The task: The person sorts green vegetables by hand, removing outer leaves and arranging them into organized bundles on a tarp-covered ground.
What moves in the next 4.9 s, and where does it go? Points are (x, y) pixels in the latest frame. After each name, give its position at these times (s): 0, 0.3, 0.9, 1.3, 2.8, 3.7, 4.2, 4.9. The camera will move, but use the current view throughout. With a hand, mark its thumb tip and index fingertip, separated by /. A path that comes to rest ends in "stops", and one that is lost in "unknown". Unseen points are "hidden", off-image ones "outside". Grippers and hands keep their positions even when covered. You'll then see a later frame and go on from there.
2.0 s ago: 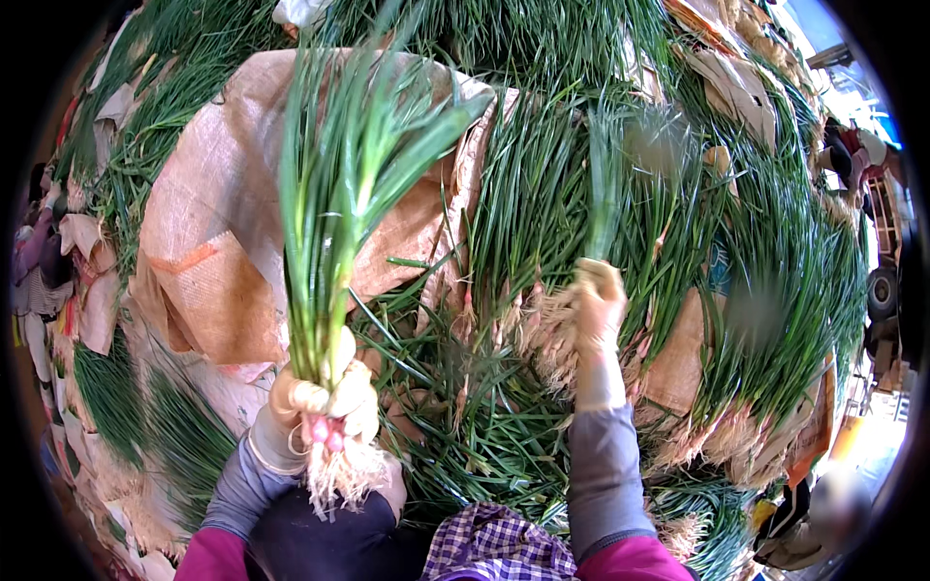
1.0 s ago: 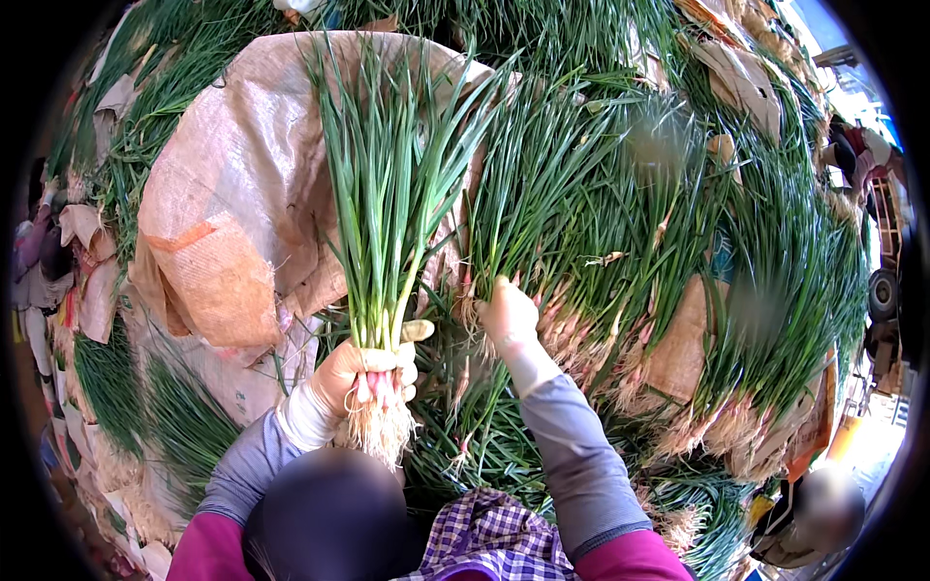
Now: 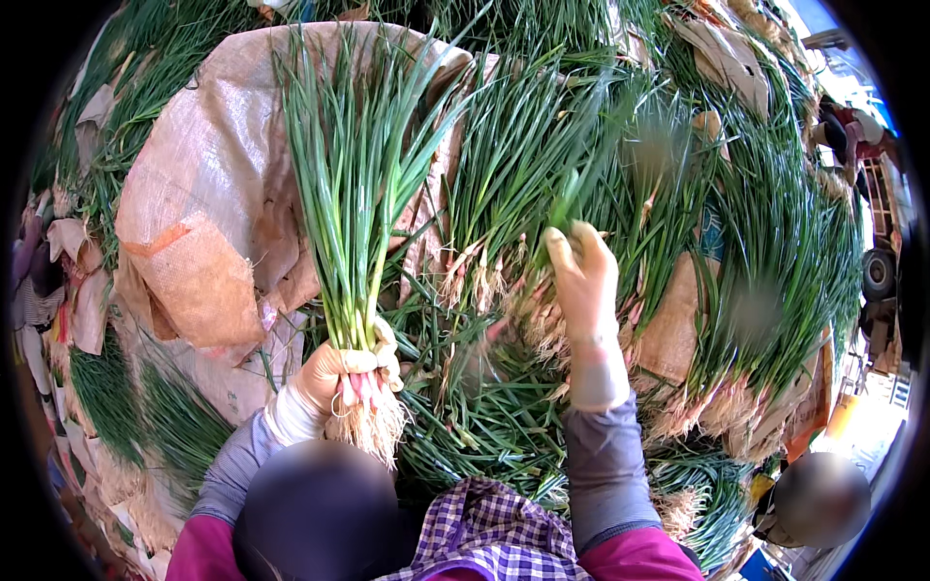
bunch of green onions: (353, 254) (353, 242) (348, 250) (395, 255) (390, 256) (344, 254) (365, 251) (383, 253)
green onion: (559, 218) (524, 185) hidden hidden hidden hidden hidden hidden
green onion: hidden hidden (522, 221) (474, 231) hidden hidden hidden hidden
green onion: hidden hidden hidden hidden hidden hidden (514, 200) (499, 237)
left hand: (366, 365)/(380, 334) (364, 366)/(376, 334) (369, 381)/(377, 351) (419, 366)/(424, 354) (404, 368)/(417, 345) (367, 371)/(377, 345) (392, 364)/(403, 337) (412, 365)/(420, 348)
right hand: (550, 236)/(558, 230) (492, 220)/(520, 209) (505, 268)/(510, 267) (440, 321)/(448, 321) (479, 295)/(469, 302) (504, 394)/(509, 396) (506, 256)/(502, 247) (467, 296)/(466, 292)

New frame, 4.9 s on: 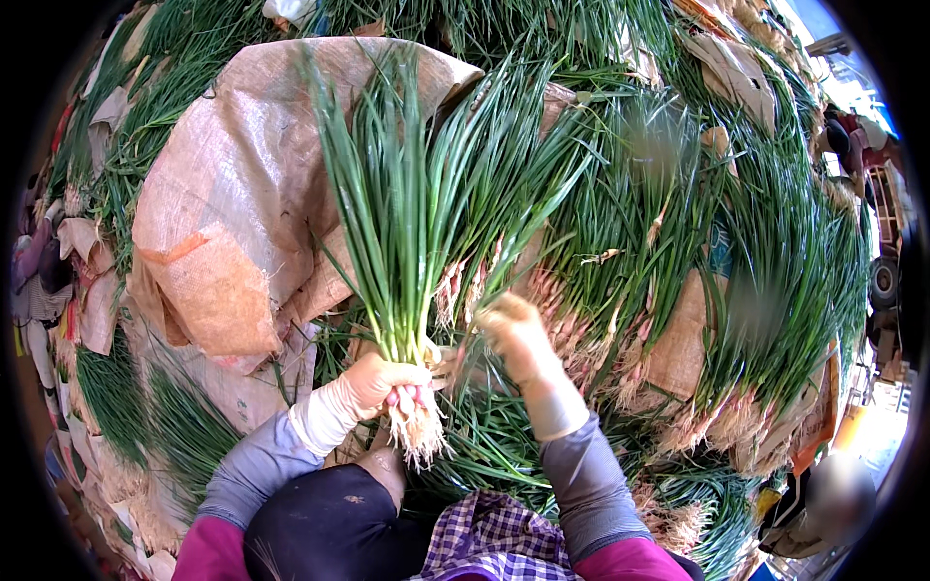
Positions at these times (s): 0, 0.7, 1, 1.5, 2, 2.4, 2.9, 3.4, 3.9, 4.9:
bunch of green onions: (395, 269) (353, 258) (353, 253) (375, 265) (404, 275) (434, 274) (390, 269) (424, 275) (393, 275) (418, 280)
handful of thin green onions: (494, 195) (501, 197) (484, 175) (491, 202) hidden hidden hidden hidden hidden hidden
green onion: hidden hidden hidden (555, 208) (537, 249) (510, 284) (463, 237) hidden hidden hidden
green onion: hidden hidden hidden hidden hidden hidden hidden hidden (562, 237) (495, 266)
left hand: (423, 379)/(431, 363) (349, 386)/(364, 361) (357, 377)/(369, 347) (391, 395)/(398, 373) (427, 386)/(447, 362) (448, 387)/(458, 381) (414, 376)/(432, 350) (442, 381)/(451, 370) (415, 372)/(433, 348) (426, 384)/(454, 364)
right hand: (477, 312)/(476, 308) (480, 256)/(503, 234) (435, 263)/(447, 223) (528, 259)/(542, 246) (510, 334)/(508, 314) (464, 364)/(459, 363) (490, 352)/(498, 356) (461, 337)/(464, 336) (537, 283)/(552, 279) (464, 335)/(458, 343)

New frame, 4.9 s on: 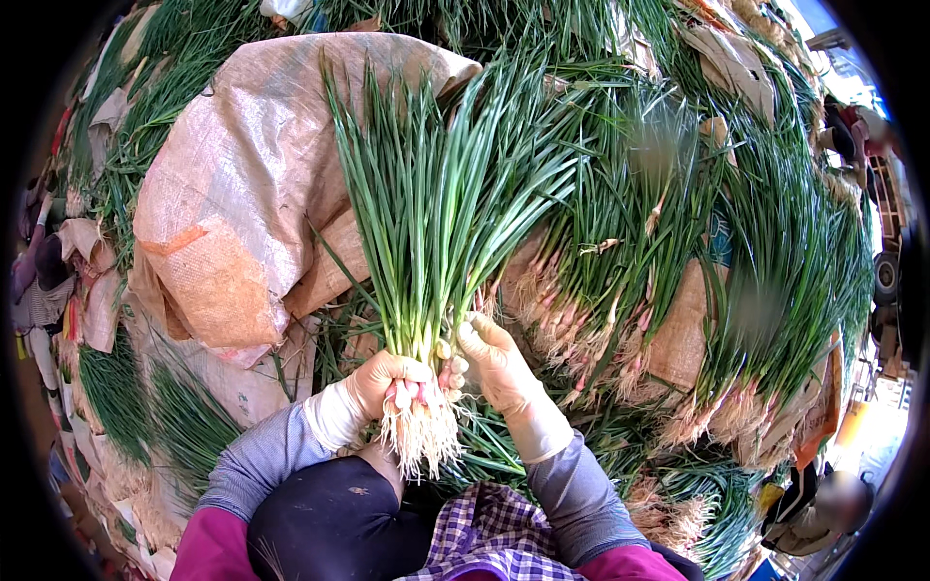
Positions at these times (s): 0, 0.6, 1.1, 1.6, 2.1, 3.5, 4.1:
bunch of green onions: (414, 269) (425, 270) (433, 272) (446, 276) (388, 269) (430, 259) (416, 263)
green onion: (491, 254) (501, 271) hidden hidden hidden hidden hidden
green onion: hidden hidden hidden (517, 265) (522, 247) hidden hidden
green onion: hidden hidden hidden hidden hidden (514, 268) (503, 252)
left hand: (422, 373)/(451, 353) (433, 385)/(453, 370) (445, 385)/(457, 372) (442, 391)/(455, 376) (399, 398)/(419, 373) (443, 385)/(459, 366) (415, 383)/(443, 359)
right hand: (460, 323)/(455, 331) (467, 330)/(484, 312) (481, 337)/(482, 336) (509, 329)/(508, 329) (485, 298)/(483, 281) (481, 314)/(479, 311) (472, 321)/(449, 318)

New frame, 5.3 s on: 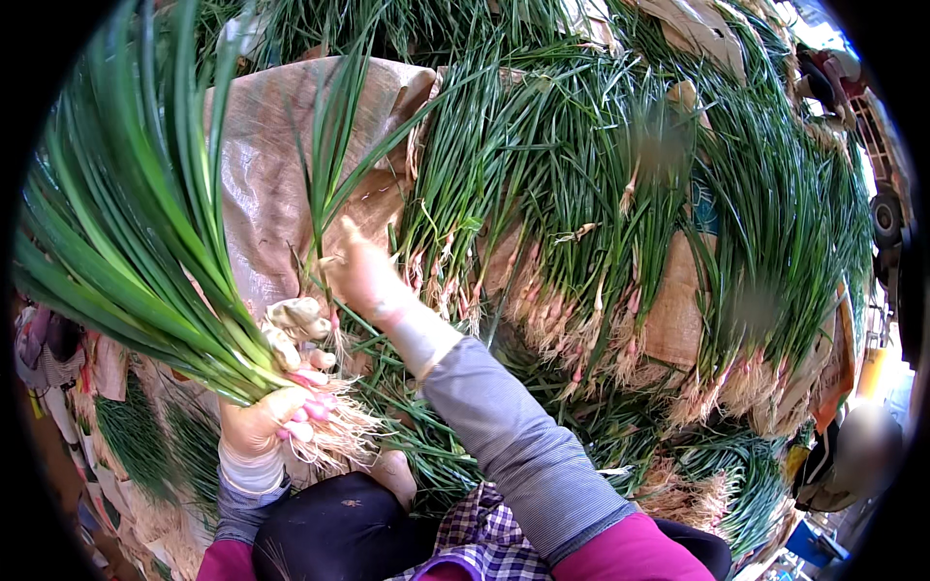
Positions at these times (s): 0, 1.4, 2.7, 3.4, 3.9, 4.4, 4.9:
bunch of green onions: (182, 298) (348, 276) (383, 282) (345, 289) (304, 285) (398, 283) (378, 288)
green onion: (325, 203) hidden (312, 263) stops
green onion: hidden (551, 185) (469, 273) (425, 266) (392, 240) hidden hidden
green onion: hidden hidden hidden hidden (508, 221) (450, 278) (441, 277)
left hand: (299, 392)/(286, 349) (398, 389)/(412, 362) (398, 397)/(417, 390) (373, 396)/(390, 361) (341, 410)/(366, 360) (425, 402)/(434, 387) (396, 395)/(416, 369)
right hand: (347, 258)/(356, 221) (533, 223)/(530, 225) (434, 339)/(431, 333) (458, 373)/(471, 372) (492, 258)/(499, 247) (441, 347)/(450, 355) (424, 326)/(416, 335)

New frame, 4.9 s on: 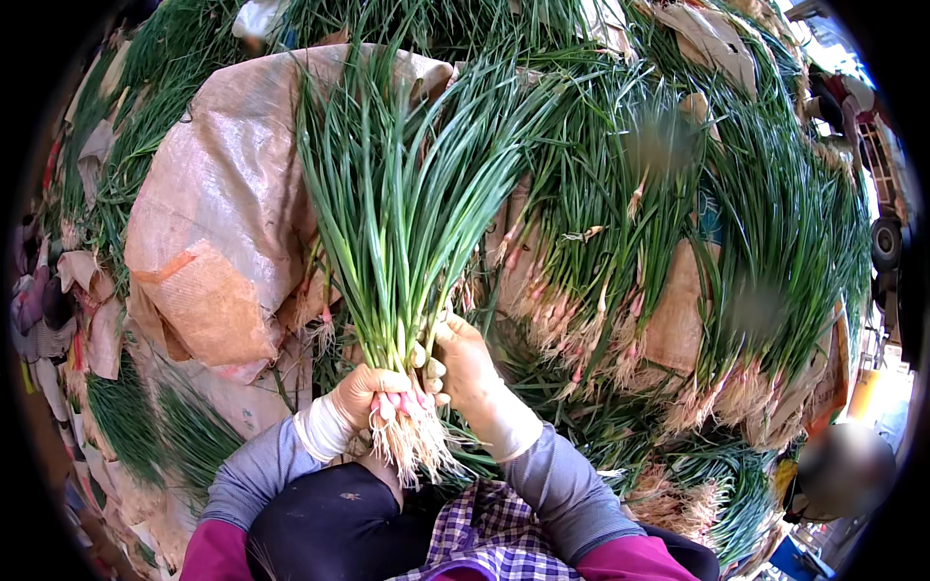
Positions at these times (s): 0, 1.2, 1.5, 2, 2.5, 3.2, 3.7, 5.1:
bunch of green onions: (389, 276) (410, 280) (409, 278) (393, 275) (386, 284) (257, 255) (388, 253) (393, 269)
green onion: hidden hidden hidden (474, 273) (456, 276) hidden hidden hidden
left hand: (402, 385)/(424, 360) (430, 395)/(444, 380) (430, 388)/(444, 377) (403, 396)/(421, 376) (399, 409)/(423, 379) (333, 414)/(343, 343) (416, 372)/(436, 335) (413, 387)/(441, 345)
right hand: (432, 317)/(425, 326) (455, 340)/(454, 330) (468, 315)/(471, 318) (447, 318)/(444, 319) (470, 312)/(463, 322) (364, 268)/(371, 248) (534, 229)/(542, 233) (611, 257)/(630, 256)

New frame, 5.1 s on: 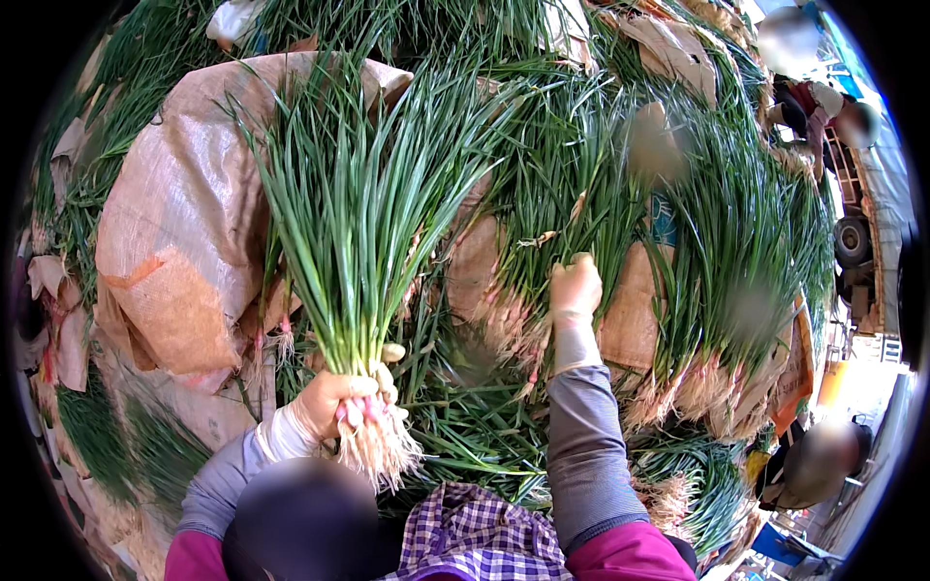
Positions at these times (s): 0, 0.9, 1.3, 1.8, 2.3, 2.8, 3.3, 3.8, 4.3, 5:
bunch of green onions: (346, 276) (320, 280) (288, 259) (283, 262) (297, 254) (301, 271) (300, 281) (305, 279) (316, 277) (357, 291)
green onion: (581, 225) (412, 264) (343, 231) (345, 226) hidden hidden hidden hidden hidden hidden
green onion: hidden hidden (484, 210) (406, 225) hidden hidden hidden hidden hidden hidden
green onion with dry skin: (586, 174) (586, 174) (586, 174) (586, 174) (540, 130) hidden hidden hidden hidden hidden
handful of green onions: hidden hidden hidden hidden hidden (542, 225) (559, 229) (473, 198) hidden hidden
green onion: hidden hidden hidden hidden hidden hidden hidden (538, 259) (525, 260) (456, 304)
left hand: (369, 391)/(394, 350) (343, 400)/(350, 375) (322, 370)/(332, 336) (304, 368)/(316, 337) (322, 371)/(341, 316) (325, 384)/(349, 313) (319, 388)/(348, 324) (323, 387)/(350, 321) (339, 391)/(367, 353) (379, 402)/(399, 392)
right hand: (558, 262)/(577, 260) (434, 334)/(439, 338) (468, 203)/(463, 208) (491, 174)/(488, 159) (521, 147)/(521, 143) (470, 291)/(483, 277) (551, 262)/(563, 250) (513, 297)/(536, 299) (503, 305)/(501, 299) (420, 351)/(417, 343)

